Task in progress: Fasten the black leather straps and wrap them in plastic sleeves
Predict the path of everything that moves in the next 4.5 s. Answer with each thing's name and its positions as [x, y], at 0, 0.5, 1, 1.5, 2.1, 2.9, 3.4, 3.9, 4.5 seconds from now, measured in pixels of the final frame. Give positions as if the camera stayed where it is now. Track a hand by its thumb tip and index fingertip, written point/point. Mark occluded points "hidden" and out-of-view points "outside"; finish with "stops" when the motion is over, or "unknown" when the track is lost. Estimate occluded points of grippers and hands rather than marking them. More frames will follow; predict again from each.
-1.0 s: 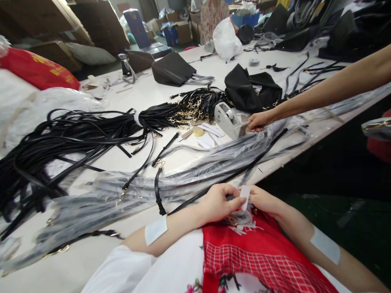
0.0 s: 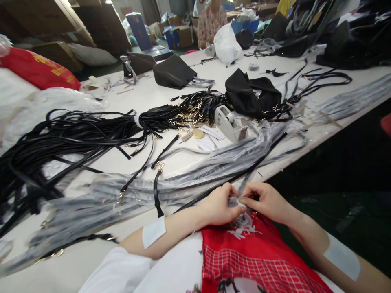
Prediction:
coiled strap in plastic sleeve with white paper band: [239, 214] [234, 189] [230, 184] [221, 168] [220, 161] [245, 159] [243, 156] [237, 153] [249, 138]
left hand: [245, 210]/[238, 201] [242, 178]/[234, 184] [238, 177]/[229, 184] [230, 156]/[225, 162] [224, 151]/[223, 155] [246, 166]/[250, 159] [241, 165]/[248, 154] [232, 156]/[226, 129] [227, 182]/[227, 160]
right hand: [240, 199]/[246, 203] [257, 169]/[248, 169] [239, 118]/[238, 117] [252, 130]/[250, 137] [232, 163]/[230, 169] [233, 162]/[237, 168] [245, 166]/[238, 158] [240, 157]/[236, 160] [264, 122]/[260, 135]

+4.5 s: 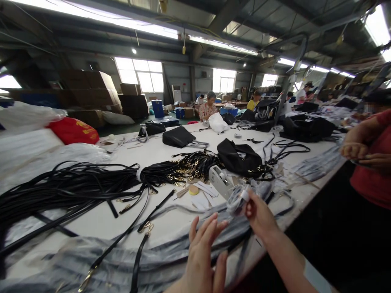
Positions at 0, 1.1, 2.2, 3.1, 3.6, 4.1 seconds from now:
coiled strap in plastic sleeve with white paper band: [237, 199] [249, 155] stops
short black leather strap with gold buckle: [137, 259] [123, 272] [123, 280] [153, 258] [166, 263] [161, 242]
left hand: [220, 250]/[217, 223] [136, 267]/[139, 250] [132, 264]/[136, 255] [157, 234]/[155, 232] [177, 265]/[174, 258] [170, 238]/[167, 248]
right hand: [246, 186]/[246, 197] [211, 212]/[212, 212] [205, 235]/[202, 225] [169, 281]/[166, 284] [167, 255]/[181, 269] [157, 207]/[162, 209]

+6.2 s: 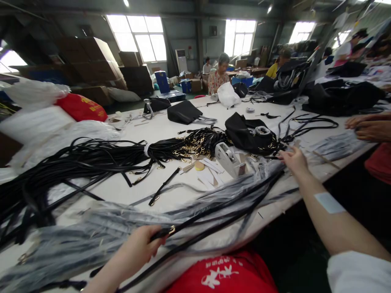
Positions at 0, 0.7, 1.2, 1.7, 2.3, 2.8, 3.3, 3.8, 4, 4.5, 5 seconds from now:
short black leather strap with gold buckle: [160, 234] [168, 216] [138, 210] [128, 225] [126, 228] [132, 228] [139, 227] [127, 222] [124, 216] [174, 216] [176, 210]
long black leather strap with gold clasp: [244, 194] [184, 215] [166, 201] [168, 191] [164, 200] [167, 191] [169, 191] [159, 207] [157, 205] [158, 208] [211, 186]
left hand: [160, 240]/[161, 247] [177, 212]/[176, 223] [135, 198]/[149, 204] [126, 199]/[136, 204] [120, 198]/[122, 200] [126, 197]/[127, 202] [132, 195]/[132, 201] [119, 191]/[128, 196] [119, 194]/[136, 196] [182, 205]/[185, 213] [183, 205]/[186, 211]
right hand: [279, 146]/[278, 149] [184, 212]/[185, 218] [191, 193]/[192, 198] [202, 190]/[210, 199] [199, 193]/[207, 197] [204, 188]/[212, 201] [203, 192]/[208, 200] [190, 202]/[195, 206] [190, 203]/[191, 204] [170, 214]/[167, 201] [203, 187]/[194, 192]

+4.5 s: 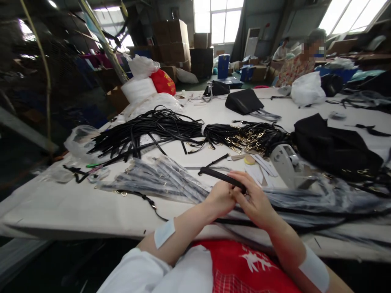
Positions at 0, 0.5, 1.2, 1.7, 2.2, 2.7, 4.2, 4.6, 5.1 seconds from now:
short black leather strap with gold buckle: [232, 192] [236, 188] [239, 191] [240, 191] [240, 191] [243, 195] [241, 196] [240, 193] [245, 197]
long black leather strap with gold clasp: [227, 179] [294, 183] [297, 181] [293, 187] [296, 192] [288, 210] [256, 199] [258, 194] [259, 198]
left hand: [244, 188]/[243, 195] [246, 187]/[245, 194] [248, 191]/[246, 197] [250, 190]/[248, 198] [249, 191]/[245, 198] [252, 196]/[247, 200] [260, 205]/[256, 198] [259, 199]/[254, 192] [264, 206]/[260, 198]
right hand: [238, 189]/[233, 177] [272, 180]/[257, 181] [279, 188]/[274, 177] [271, 187]/[264, 184] [270, 191]/[259, 187] [262, 197]/[254, 195] [256, 195]/[255, 208] [263, 194]/[258, 203] [264, 196]/[260, 206]

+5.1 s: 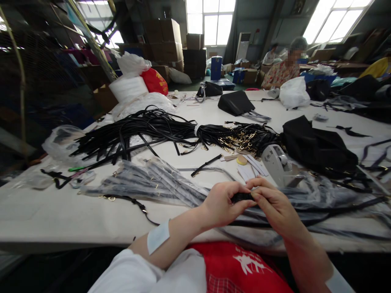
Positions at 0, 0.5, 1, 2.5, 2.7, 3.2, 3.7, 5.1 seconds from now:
short black leather strap with gold buckle: [236, 197] [235, 193] [233, 194] [226, 194] [230, 194] [229, 197] [232, 197] [232, 197]
long black leather strap with gold clasp: [250, 197] [250, 194] [257, 203] [242, 192] [242, 192] [254, 204] [251, 204] [249, 202]
left hand: [255, 204]/[251, 197] [253, 199]/[249, 193] [252, 196]/[240, 195] [248, 210]/[247, 199] [250, 207]/[243, 200] [245, 213]/[235, 203] [251, 215]/[238, 204] [248, 210]/[243, 200]
right hand: [254, 195]/[251, 205] [253, 193]/[250, 198] [245, 202]/[244, 201] [251, 201]/[246, 192] [251, 200]/[245, 190] [245, 206]/[236, 199] [243, 195]/[239, 206] [248, 200]/[262, 213]

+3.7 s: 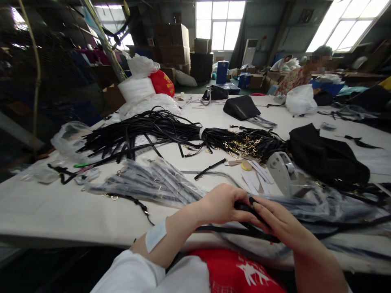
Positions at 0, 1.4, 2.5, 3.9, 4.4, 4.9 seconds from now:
short black leather strap with gold buckle: [239, 205] [239, 205] [237, 201] [237, 205] [232, 198] [235, 199]
long black leather strap with gold clasp: [258, 213] [256, 211] [255, 209] [250, 211] [246, 203] [251, 206]
left hand: [260, 226]/[245, 212] [257, 220]/[251, 209] [255, 215]/[251, 206] [252, 212]/[247, 208] [245, 206]/[243, 202] [249, 209]/[245, 203]
right hand: [252, 204]/[246, 215] [257, 209]/[271, 224] [257, 205]/[260, 220] [246, 204]/[250, 218] [243, 200]/[245, 212] [250, 204]/[251, 216]

